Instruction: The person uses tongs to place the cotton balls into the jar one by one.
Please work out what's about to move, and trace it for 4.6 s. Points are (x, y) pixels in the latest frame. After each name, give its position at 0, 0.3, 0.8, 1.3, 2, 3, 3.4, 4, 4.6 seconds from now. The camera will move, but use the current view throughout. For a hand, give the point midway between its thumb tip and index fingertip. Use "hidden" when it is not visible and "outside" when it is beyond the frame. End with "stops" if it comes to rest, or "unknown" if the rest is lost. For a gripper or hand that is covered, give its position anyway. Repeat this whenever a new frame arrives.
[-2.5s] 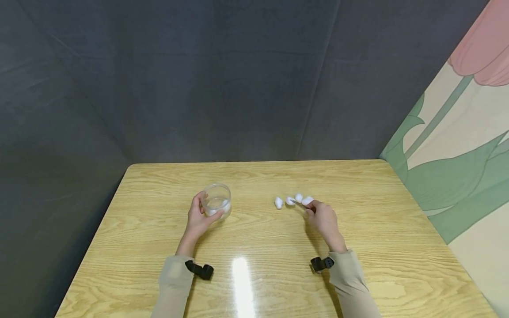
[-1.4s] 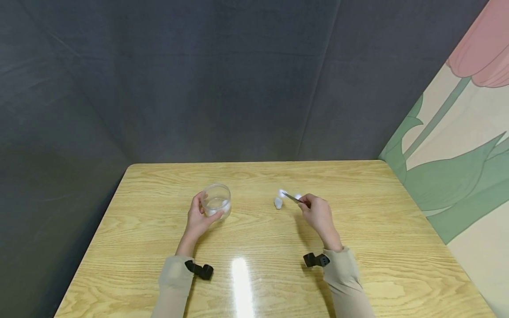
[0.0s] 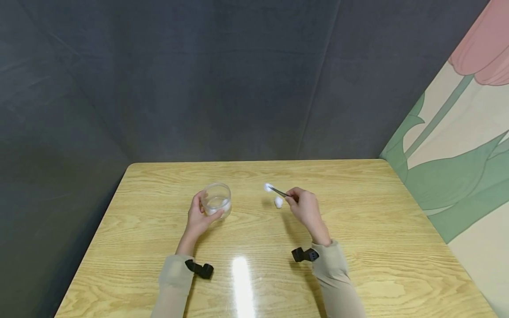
metal tweezers: (281, 193) (277, 192) (270, 191) (261, 192) (242, 192) (231, 198) (231, 198) (237, 197) (243, 197)
small white cotton ball: (268, 187) (264, 186) (257, 186) (247, 186) (228, 187) (219, 197) (218, 202) stops
right hand: (292, 197) (288, 196) (282, 196) (271, 196) (253, 196) (242, 203) (241, 203) (247, 201) (252, 201)

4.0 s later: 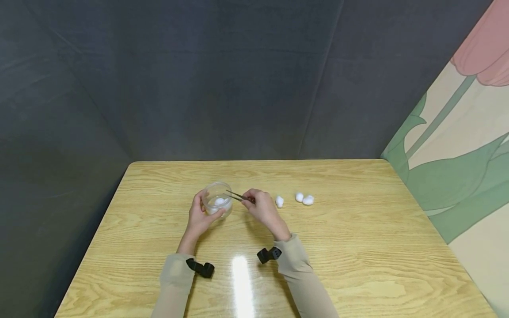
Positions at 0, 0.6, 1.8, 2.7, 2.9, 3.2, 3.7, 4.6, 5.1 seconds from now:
metal tweezers: (239, 196) (244, 196) (259, 196) (270, 198) (274, 198) (277, 199) (283, 199) (291, 204) (291, 206)
right hand: (248, 201) (253, 200) (268, 201) (280, 203) (283, 203) (288, 204) (294, 205) (302, 210) (300, 212)

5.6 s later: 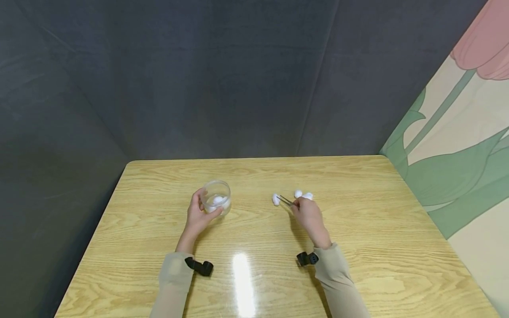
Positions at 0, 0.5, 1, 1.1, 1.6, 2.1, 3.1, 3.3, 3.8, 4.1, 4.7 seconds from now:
metal tweezers: (287, 201) (284, 204) (285, 205) (285, 204) (287, 201) (285, 197) (275, 196) (273, 195) (266, 195) (262, 195) (252, 195)
oval white cotton ball: (276, 200) (276, 200) (276, 199) (276, 199) (277, 193) (275, 190) (265, 188) (261, 188) (254, 187) (250, 187) (240, 188)
right hand: (298, 207) (296, 211) (296, 209) (296, 209) (296, 204) (296, 202) (286, 202) (283, 202) (276, 201) (272, 200) (263, 200)

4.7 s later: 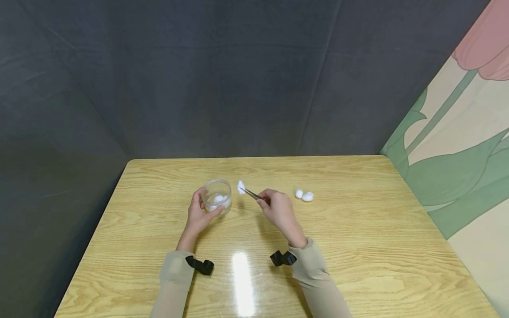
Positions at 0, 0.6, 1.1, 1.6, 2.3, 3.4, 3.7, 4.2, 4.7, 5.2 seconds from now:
metal tweezers: (253, 194) (247, 195) (239, 196) (232, 196) (231, 195) (243, 192) (247, 191) (254, 190) (262, 189) (269, 187)
oval white cotton ball: (241, 187) (234, 188) (226, 188) (220, 189) (219, 198) stops
right hand: (263, 199) (256, 199) (249, 200) (243, 200) (242, 200) (253, 196) (257, 195) (264, 195) (271, 193) (278, 192)

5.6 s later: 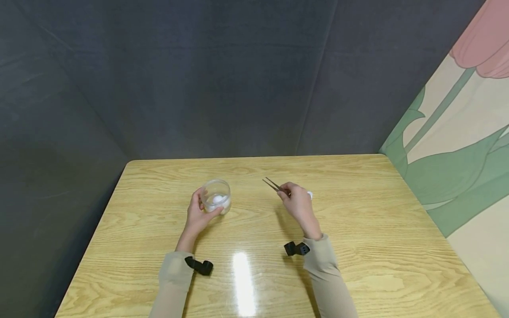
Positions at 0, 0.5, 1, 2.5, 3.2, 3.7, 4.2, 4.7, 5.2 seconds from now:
metal tweezers: (274, 185) (287, 185) (297, 187) (318, 200) (317, 203) (317, 200) (317, 197) (314, 194) (309, 192)
large white cotton ball: (310, 194) (310, 194) (310, 194) (310, 194) (306, 197) (305, 195) (305, 191) (301, 188) (296, 184)
right hand: (284, 191) (297, 190) (307, 192) (331, 206) (327, 208) (328, 205) (329, 201) (326, 198) (320, 195)

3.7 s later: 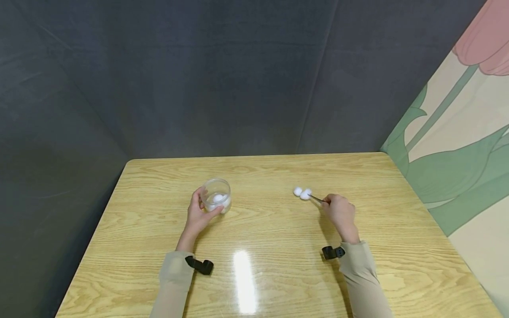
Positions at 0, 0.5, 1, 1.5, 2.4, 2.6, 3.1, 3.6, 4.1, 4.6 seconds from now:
metal tweezers: (317, 199) (318, 196) (314, 193) (310, 191) (297, 190) (294, 189) (285, 187) (275, 186) (265, 185) (255, 186)
large white cotton ball: (305, 194) (306, 190) (302, 187) (296, 183) (284, 183) (280, 183) (271, 181) (261, 181) (251, 180) (239, 181)
right hand: (329, 204) (329, 200) (326, 197) (321, 194) (308, 193) (304, 193) (295, 191) (286, 190) (276, 189) (265, 190)

